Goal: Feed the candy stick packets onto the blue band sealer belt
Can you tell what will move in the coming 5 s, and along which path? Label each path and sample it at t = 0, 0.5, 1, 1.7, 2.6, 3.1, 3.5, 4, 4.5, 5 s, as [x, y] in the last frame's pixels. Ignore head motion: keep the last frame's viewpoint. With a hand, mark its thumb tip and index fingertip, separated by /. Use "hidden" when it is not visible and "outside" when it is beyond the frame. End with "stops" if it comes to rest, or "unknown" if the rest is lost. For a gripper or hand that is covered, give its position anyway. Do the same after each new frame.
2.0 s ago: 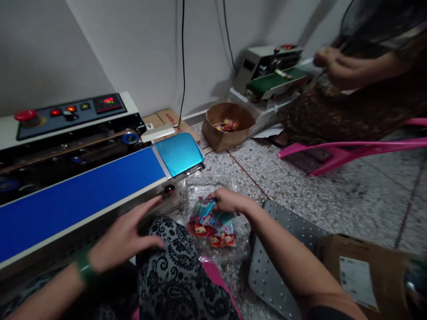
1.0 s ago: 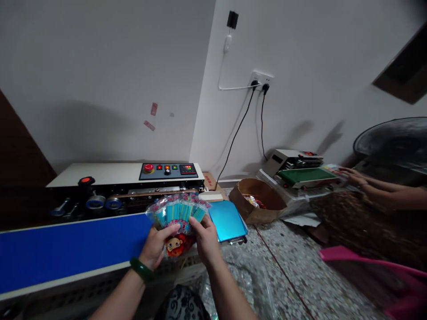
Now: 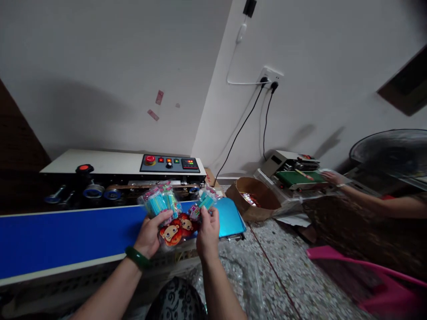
bunch of candy stick packets: [165, 214] [154, 210] [149, 209] [154, 210] [167, 212] [165, 212] [163, 211] [158, 210] [154, 209] [158, 213]
candy stick packet: [202, 207] [207, 215] [201, 209] [116, 221] [116, 221] hidden hidden hidden hidden hidden
candy stick packet: hidden hidden hidden hidden hidden [187, 208] [202, 214] [202, 212] [195, 209] [86, 224]
left hand: [173, 212]/[171, 208] [163, 207]/[160, 205] [157, 209]/[154, 206] [162, 208]/[161, 206] [173, 210]/[173, 202] [174, 209]/[174, 201] [172, 209]/[170, 202] [165, 208]/[163, 200] [163, 207]/[162, 201] [168, 208]/[167, 202]
right hand: [204, 208]/[205, 209] [205, 210]/[210, 207] [204, 204]/[207, 204] [185, 201]/[189, 200] [184, 207]/[184, 210] [191, 206]/[192, 205] [203, 207]/[203, 204] [206, 206]/[208, 205] [198, 194]/[201, 197] [184, 205]/[188, 200]

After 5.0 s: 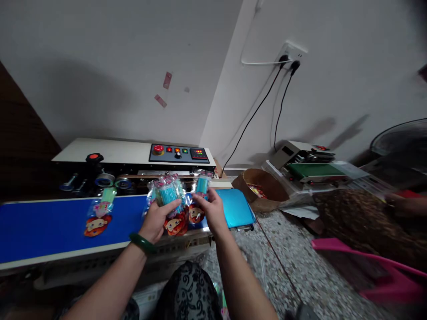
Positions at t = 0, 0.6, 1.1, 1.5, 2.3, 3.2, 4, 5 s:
candy stick packet: [199, 198] [67, 216] hidden hidden hidden hidden hidden hidden
candy stick packet: hidden [200, 201] [145, 206] [145, 206] hidden hidden hidden hidden
candy stick packet: hidden hidden [198, 201] [202, 201] [210, 202] [109, 214] hidden hidden
candy stick packet: hidden hidden hidden hidden hidden [204, 202] [113, 211] hidden
candy stick packet: hidden hidden hidden hidden hidden hidden [216, 202] [115, 207]
left hand: [180, 199]/[178, 193] [179, 200]/[178, 192] [185, 203]/[183, 195] [190, 204]/[186, 197] [181, 198]/[177, 192] [184, 202]/[181, 193] [183, 202]/[179, 197] [182, 199]/[180, 193]
right hand: [195, 196]/[199, 191] [206, 188]/[207, 188] [203, 196]/[199, 193] [203, 199]/[202, 197] [210, 191]/[213, 191] [208, 189]/[210, 191] [212, 196]/[215, 196] [218, 193]/[216, 194]

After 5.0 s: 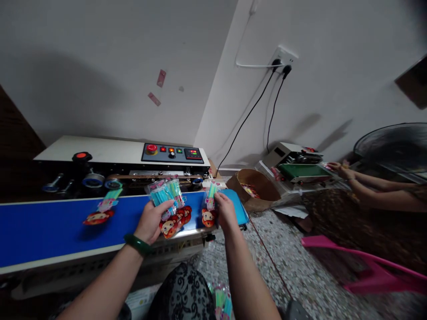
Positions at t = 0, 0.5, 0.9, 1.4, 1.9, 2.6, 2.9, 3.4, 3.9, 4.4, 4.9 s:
bunch of candy stick packets: [169, 207] [174, 208] [170, 211] [177, 213] [173, 219] [178, 213] [179, 213] [174, 217] [173, 219] [178, 220] [209, 206]
candy stick packet: [209, 206] [21, 214] hidden hidden hidden hidden hidden hidden hidden hidden hidden
candy stick packet: hidden hidden [210, 206] [61, 219] hidden hidden hidden hidden hidden hidden hidden
candy stick packet: hidden hidden hidden hidden hidden [207, 207] [213, 202] [169, 206] [104, 211] [104, 211] hidden
candy stick packet: hidden hidden hidden hidden hidden hidden hidden [190, 215] [197, 201] [145, 209] [145, 209]
left hand: [176, 200]/[174, 193] [180, 203]/[179, 196] [180, 202]/[177, 197] [185, 204]/[181, 196] [183, 205]/[181, 198] [181, 201]/[181, 197] [180, 200]/[179, 196] [183, 200]/[184, 199] [178, 197]/[181, 201] stops
right hand: [212, 193]/[210, 194] [194, 193]/[192, 191] [208, 196]/[210, 194] [187, 202]/[189, 191] unknown

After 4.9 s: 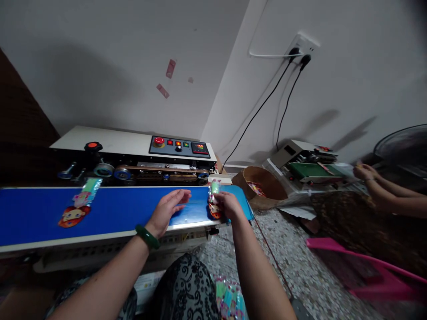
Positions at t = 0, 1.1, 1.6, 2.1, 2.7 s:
candy stick packet: hidden [203, 282] [208, 278] [213, 274] [231, 259]

